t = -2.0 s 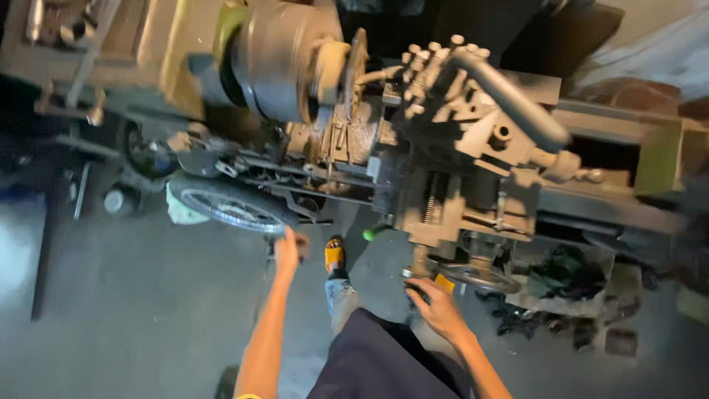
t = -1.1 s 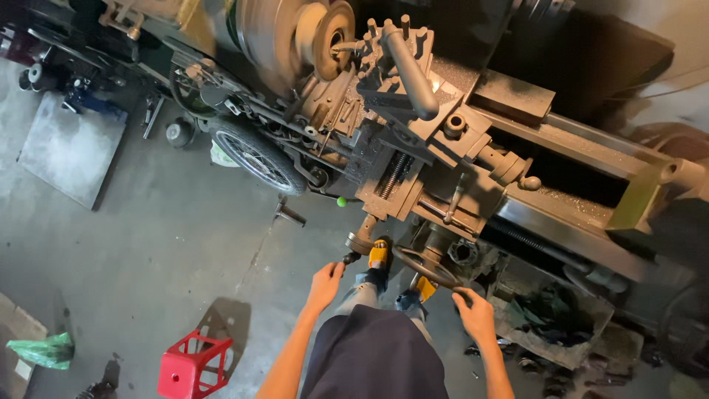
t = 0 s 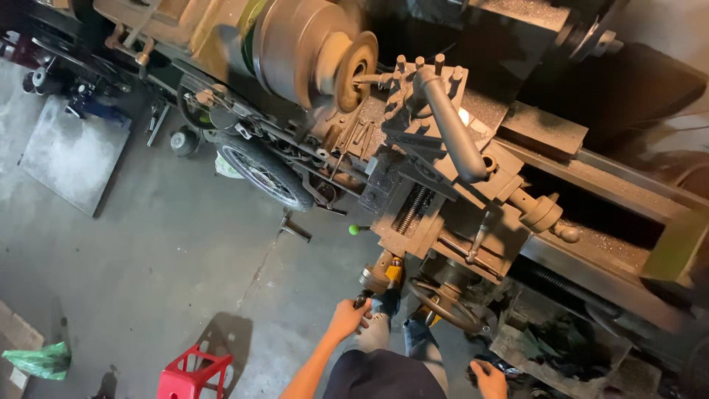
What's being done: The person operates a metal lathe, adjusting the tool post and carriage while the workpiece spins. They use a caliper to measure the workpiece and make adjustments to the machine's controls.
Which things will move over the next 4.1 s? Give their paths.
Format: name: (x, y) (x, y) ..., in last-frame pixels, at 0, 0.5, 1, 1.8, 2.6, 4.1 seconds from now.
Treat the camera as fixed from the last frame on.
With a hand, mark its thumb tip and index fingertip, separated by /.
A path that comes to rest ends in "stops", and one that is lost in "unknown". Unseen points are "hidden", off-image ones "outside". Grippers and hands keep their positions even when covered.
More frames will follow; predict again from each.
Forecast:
lathe carriage with tool post: (434, 135) (434, 135) (434, 121) (433, 123) (433, 123) (429, 118)
small dark metal part: (474, 374) (459, 364) hidden hidden hidden hidden
left hand: (373, 306)/(371, 319) (385, 319)/(388, 328) (365, 302)/(365, 303) (368, 300)/(384, 290) (378, 292)/(384, 291) (372, 302)/(369, 291)
right hand: (469, 362)/(473, 367) (464, 356)/(460, 360) (451, 319)/(447, 320) (448, 314)/(441, 306) (463, 316)/(475, 329) (426, 300)/(462, 322)

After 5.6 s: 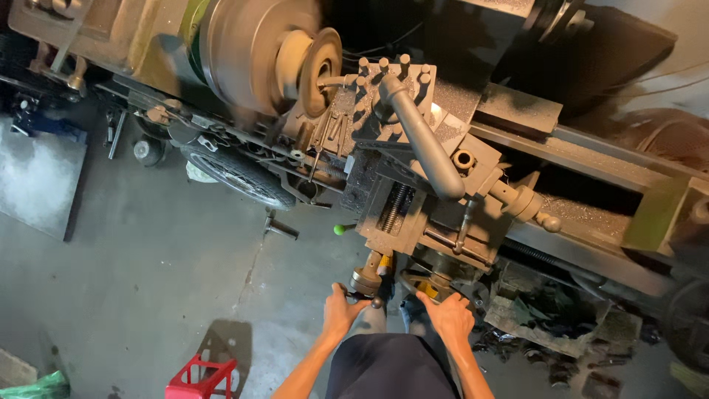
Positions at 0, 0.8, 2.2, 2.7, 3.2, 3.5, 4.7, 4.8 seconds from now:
large spoked carriage handwheel: (438, 288) (438, 292) (440, 297) (437, 290) (437, 290) (439, 292) (458, 309) (461, 302)
lathe carriage with tool post: (405, 127) (402, 131) (404, 131) (399, 129) (399, 129) (409, 133) (445, 147) (451, 140)
lathe switch lever: hidden hidden hidden (214, 161) (192, 156) stops
left hand: (374, 306)/(347, 301) (370, 308)/(352, 301) (364, 320)/(354, 298) (207, 169)/(214, 164) (240, 277)/(234, 277) (252, 298)/(251, 309) (283, 314)/(287, 313) (285, 309)/(289, 310)
right hand: (419, 296)/(455, 307) (419, 298)/(456, 308) (471, 323)/(482, 324) (444, 376)/(453, 398) (440, 338)/(457, 346) (398, 286)/(423, 295) (466, 337)/(465, 349) (462, 330)/(463, 330)

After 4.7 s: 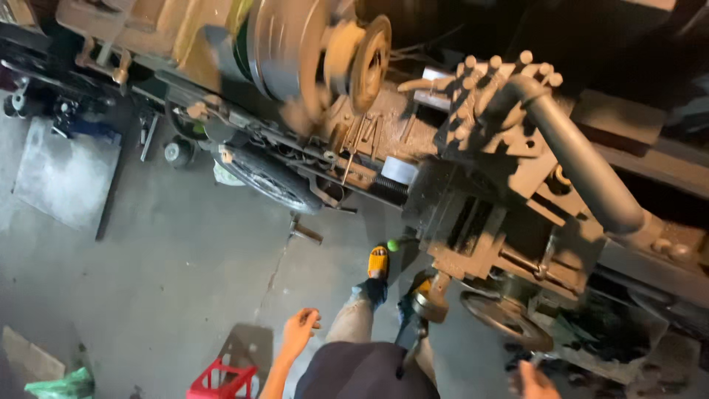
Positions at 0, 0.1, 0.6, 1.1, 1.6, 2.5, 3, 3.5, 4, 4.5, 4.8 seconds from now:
large spoked carriage handwheel: (506, 320) (510, 312) (520, 323) stops
lathe carriage with tool post: (510, 139) (517, 130) (526, 138) stops
brass cylinder bar: hidden hidden hidden hidden (326, 213) (412, 345) (420, 320) (378, 255) outside outside outside
round steel lathe chuck: (288, 50) (288, 50) (288, 50) (288, 50) (288, 50) (287, 31) (283, 25) (281, 25) (316, 45) (316, 40) (313, 35)
small dark metal part: hidden hidden outside (430, 344) (357, 245) outside (287, 122) (270, 137) hidden hidden hidden
left hand: (316, 317)/(320, 317) (318, 312)/(322, 313) (317, 177)/(310, 182) (333, 144)/(330, 142) (313, 240)/(313, 237) outside (305, 120)/(298, 110) (275, 135)/(280, 129) (304, 79)/(303, 73) (305, 84)/(312, 83) (300, 86)/(310, 88)
right hand: (515, 352)/(514, 365) (510, 343)/(512, 344) outside (430, 328)/(421, 323) (349, 241)/(353, 240) (408, 323)/(415, 328) (405, 302)/(418, 301) (361, 241)/(369, 239) outside outside outside

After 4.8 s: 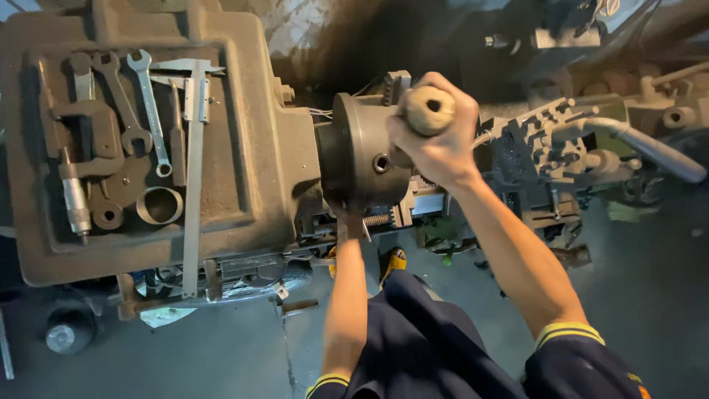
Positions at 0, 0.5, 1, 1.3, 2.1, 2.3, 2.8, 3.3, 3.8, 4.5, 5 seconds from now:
brass cylinder bar: (428, 111) (463, 301) (513, 276) (524, 246) (523, 201) (511, 206) (443, 170) (494, 196) (536, 217) stops
round steel lathe chuck: (369, 150) (364, 163) (364, 163) (364, 163) (364, 163) (364, 163) (364, 163) (376, 166) (387, 169) stops
lathe switch lever: (281, 290) (281, 290) (281, 290) (281, 290) (281, 290) (281, 290) (277, 296) (283, 296) (326, 279) hidden hidden
left hand: (314, 191)/(320, 188) (344, 262)/(349, 263) (393, 305)/(392, 309) (429, 312)/(426, 315) (396, 355)/(396, 357) (384, 347)/(383, 347) (287, 308)/(283, 307) (280, 306)/(296, 296) (330, 278)/(340, 272) (532, 304)/(519, 301) (544, 306)/(524, 302)
right hand: (391, 129)/(403, 125) (463, 305)/(472, 304) (549, 279)/(544, 270) (569, 250)/(565, 245) (553, 217)/(567, 210) (538, 230)/(545, 222) (449, 215)/(450, 222) unknown

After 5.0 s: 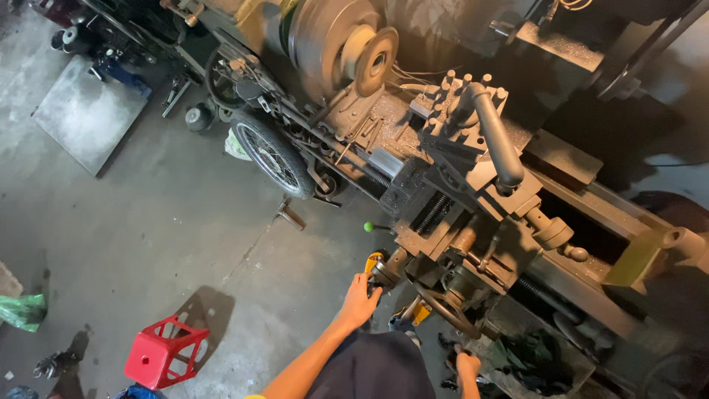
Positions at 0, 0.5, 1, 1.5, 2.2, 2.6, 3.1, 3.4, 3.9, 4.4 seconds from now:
large spoked carriage handwheel: (446, 309) (446, 307) (447, 312) (448, 311) (451, 312) (446, 310) (435, 311) (432, 296) (427, 290) (425, 295)
cross-slide crank with dial: (380, 278) (381, 278) (383, 279) (384, 278) (384, 278) (380, 279) (370, 278) (366, 271) (361, 263) (361, 260)
lathe carriage with tool post: (471, 135) (470, 136) (470, 138) (469, 136) (470, 138) (466, 135) (452, 131) (445, 125) (435, 120) (433, 118)
left hand: (382, 292)/(376, 280) (382, 298)/(376, 281) (382, 299)/(377, 282) (382, 300)/(377, 280) (377, 291)/(374, 282) (362, 287)/(360, 283) (352, 279)/(355, 280) (349, 277)/(350, 276) (355, 273)/(350, 267) (362, 265)/(367, 264)
right hand: (457, 348)/(463, 361) (462, 342)/(472, 360) (446, 333)/(449, 335) (423, 321)/(438, 326) (420, 303)/(410, 306) (428, 335)/(427, 324) (440, 338)/(444, 345) (410, 287)/(419, 285) (392, 282)/(382, 299) (431, 312)/(432, 315)

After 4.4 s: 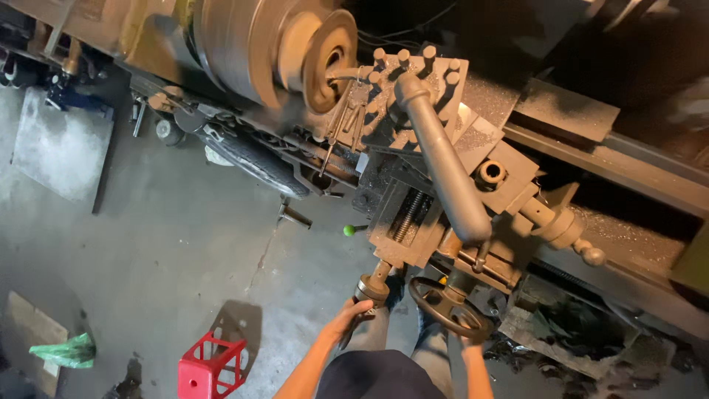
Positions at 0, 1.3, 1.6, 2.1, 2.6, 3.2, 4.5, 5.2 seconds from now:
cross-slide crank with dial: (370, 294) (370, 295) (371, 296) (370, 293) (370, 292) (369, 292) (387, 300) (387, 300)
lathe carriage with tool post: (423, 127) (422, 127) (422, 127) (422, 126) (423, 125) (422, 122) (506, 144) (495, 125)
lathe switch lever: hidden hidden hidden hidden hidden hidden (227, 141) (201, 143)
left hand: (371, 310)/(377, 298) (378, 319)/(353, 310) (368, 316)/(367, 309) (368, 314)/(356, 314) (372, 314)/(357, 316) (372, 315)/(359, 313) (205, 158)/(223, 149) (273, 362)/(279, 367)
right hand: (460, 324)/(462, 325) (442, 330)/(460, 333) (460, 323)/(465, 325) (479, 330)/(479, 314) (478, 330)/(478, 314) (480, 320)/(482, 318) (471, 352)/(475, 362) (422, 309)/(424, 317)

